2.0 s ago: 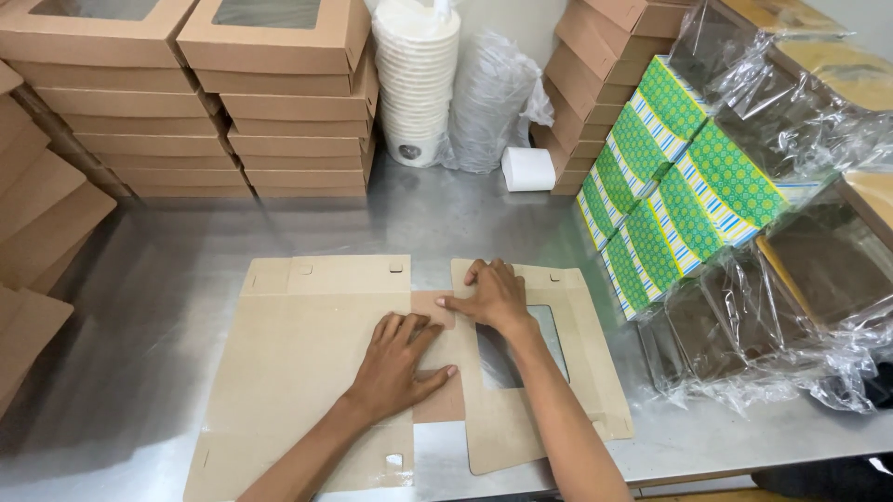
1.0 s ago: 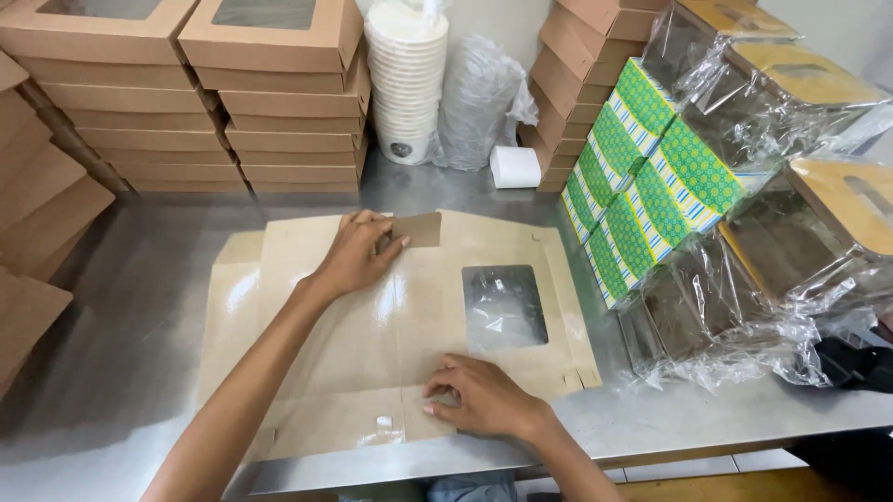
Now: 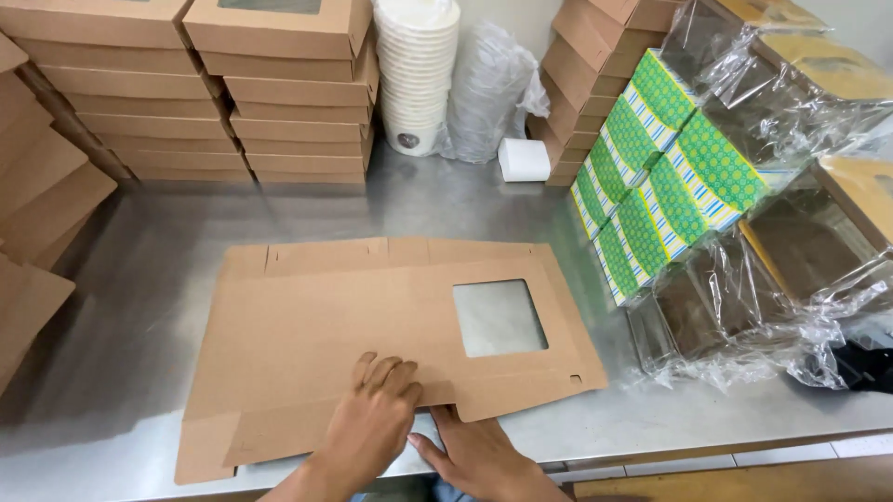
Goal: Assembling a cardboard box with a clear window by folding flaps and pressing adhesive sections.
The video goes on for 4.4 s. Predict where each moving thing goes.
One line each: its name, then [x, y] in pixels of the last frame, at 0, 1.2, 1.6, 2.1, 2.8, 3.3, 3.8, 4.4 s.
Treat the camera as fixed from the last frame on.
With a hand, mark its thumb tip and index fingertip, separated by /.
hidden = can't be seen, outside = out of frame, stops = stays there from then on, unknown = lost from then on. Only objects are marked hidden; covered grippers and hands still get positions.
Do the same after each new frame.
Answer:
left hand: [402, 412]/[408, 400] [433, 364]/[430, 329] [429, 360]/[429, 331] [434, 365]/[430, 330] [428, 364]/[429, 327] [428, 307]/[418, 256] [429, 307]/[412, 247] [423, 306]/[414, 237]
right hand: [413, 438]/[422, 398] [427, 405]/[424, 393] [406, 410]/[401, 398] [437, 398]/[435, 394] [439, 397]/[440, 396] [409, 387]/[413, 390] [405, 384]/[410, 375] [405, 382]/[412, 369]

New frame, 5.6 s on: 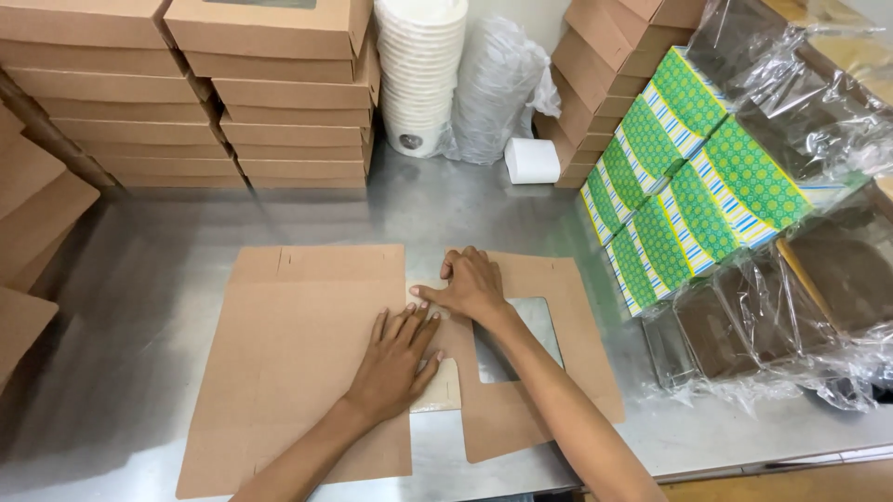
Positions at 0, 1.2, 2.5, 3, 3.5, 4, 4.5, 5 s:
flat cardboard box blank with clear window: [405, 343] [403, 344] [402, 348] [400, 323] [424, 288] [400, 339] stops
left hand: [440, 355]/[439, 317] [439, 355]/[439, 319] [417, 320]/[419, 276] [411, 226]/[381, 242] [437, 340]/[444, 329] [424, 396]/[395, 419] [426, 370]/[422, 355] [427, 371]/[422, 357]
right hand: [413, 292]/[446, 281] [402, 284]/[432, 272] [455, 326]/[458, 328] [433, 419]/[436, 415] [432, 339]/[437, 295] outside/[414, 467] [411, 429]/[404, 407] [439, 422]/[433, 415]

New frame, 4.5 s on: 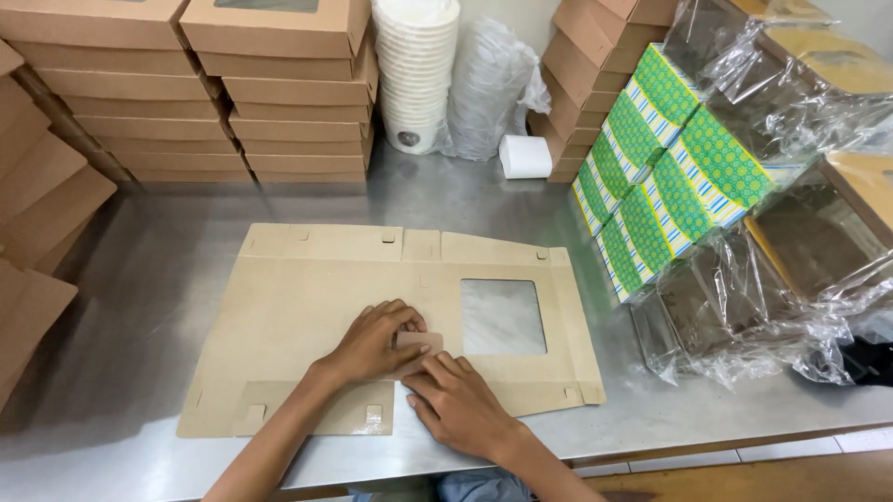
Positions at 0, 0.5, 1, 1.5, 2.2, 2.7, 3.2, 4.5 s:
flat cardboard box blank with clear window: [399, 318] [398, 318] [394, 312] [394, 318] [396, 322] [400, 318] [400, 320] [419, 365]
left hand: [425, 348]/[420, 335] [425, 349]/[420, 336] [424, 388]/[424, 382] [337, 352]/[347, 327] [317, 281]/[297, 241] [358, 260]/[352, 220] [381, 443]/[392, 342] [444, 415]/[412, 345]
right hand: [409, 399]/[403, 381] [436, 393]/[430, 388] [440, 380]/[443, 365] [425, 411]/[420, 359] [422, 379]/[415, 356] [426, 377]/[418, 354] [439, 378]/[428, 354] [434, 354]/[454, 318]

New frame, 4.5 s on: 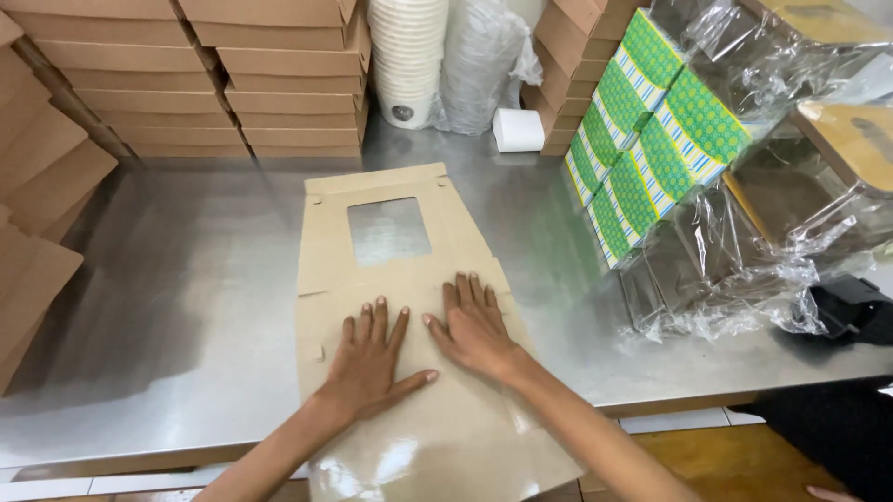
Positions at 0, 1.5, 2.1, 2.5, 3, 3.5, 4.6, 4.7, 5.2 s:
flat cardboard box blank with clear window: [412, 328] [360, 282] [362, 287] [362, 286] [359, 290] stops
left hand: [435, 374]/[406, 310] [435, 381]/[440, 337] [441, 304]/[443, 293] [441, 303]/[441, 295] [438, 306]/[439, 295] [441, 304]/[440, 294] [446, 270]/[441, 248] [445, 269]/[434, 217] [437, 265]/[429, 203]
right hand: [426, 317]/[447, 284] [480, 380]/[471, 347] [487, 336]/[479, 329] [392, 353]/[386, 334] [504, 336]/[496, 324] [400, 356]/[401, 339] [393, 351]/[390, 339] [406, 347]/[402, 337] [468, 333]/[463, 325]

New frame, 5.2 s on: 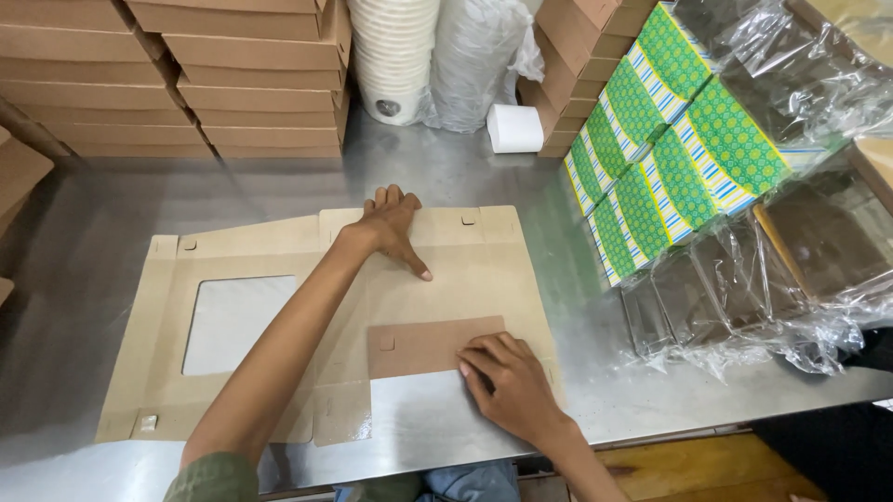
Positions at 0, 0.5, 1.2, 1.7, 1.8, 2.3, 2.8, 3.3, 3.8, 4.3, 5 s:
left hand: [428, 282]/[418, 210] [444, 295]/[424, 251] [456, 345]/[437, 295] stops
right hand: [464, 364]/[459, 355] [406, 384]/[400, 366] [486, 266]/[483, 258] [435, 264]/[468, 239] [408, 267]/[442, 239] [424, 264]/[458, 244] [463, 267]/[500, 242] [383, 274]/[415, 247] [484, 266]/[519, 245] [397, 274]/[430, 248] [484, 262]/[521, 243]

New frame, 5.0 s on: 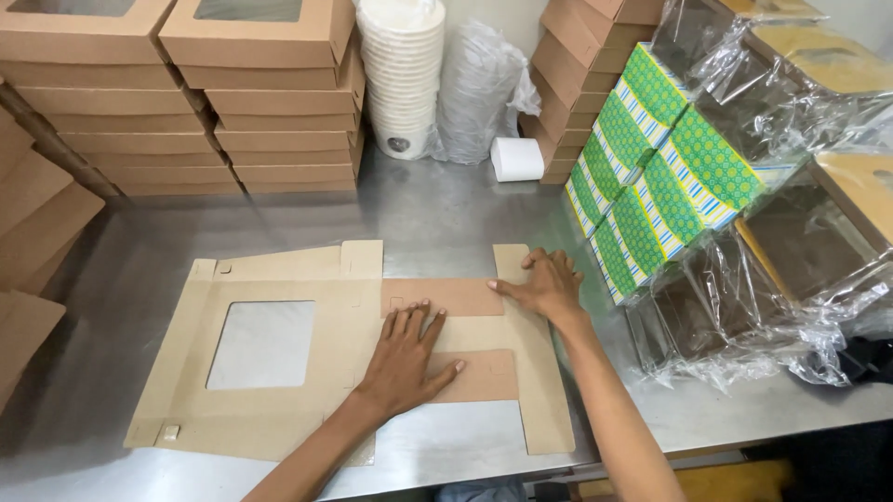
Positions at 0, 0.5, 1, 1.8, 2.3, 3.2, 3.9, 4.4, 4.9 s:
flat cardboard box blank with clear window: [359, 342] [358, 343] [355, 343] [347, 298] [371, 276] [372, 339] stops
left hand: [463, 363]/[444, 312] [457, 370]/[446, 320] [451, 326]/[447, 284] [430, 218]/[427, 213] [428, 353]/[454, 353] [447, 371]/[440, 369] [453, 359]/[452, 345] stops
right hand: [490, 285]/[525, 267] [496, 299]/[514, 276] [515, 350]/[537, 320] [457, 393]/[466, 391] [476, 332]/[490, 283] [461, 430]/[456, 404] [487, 394]/[482, 383] [449, 401]/[447, 390] [475, 397]/[471, 390]

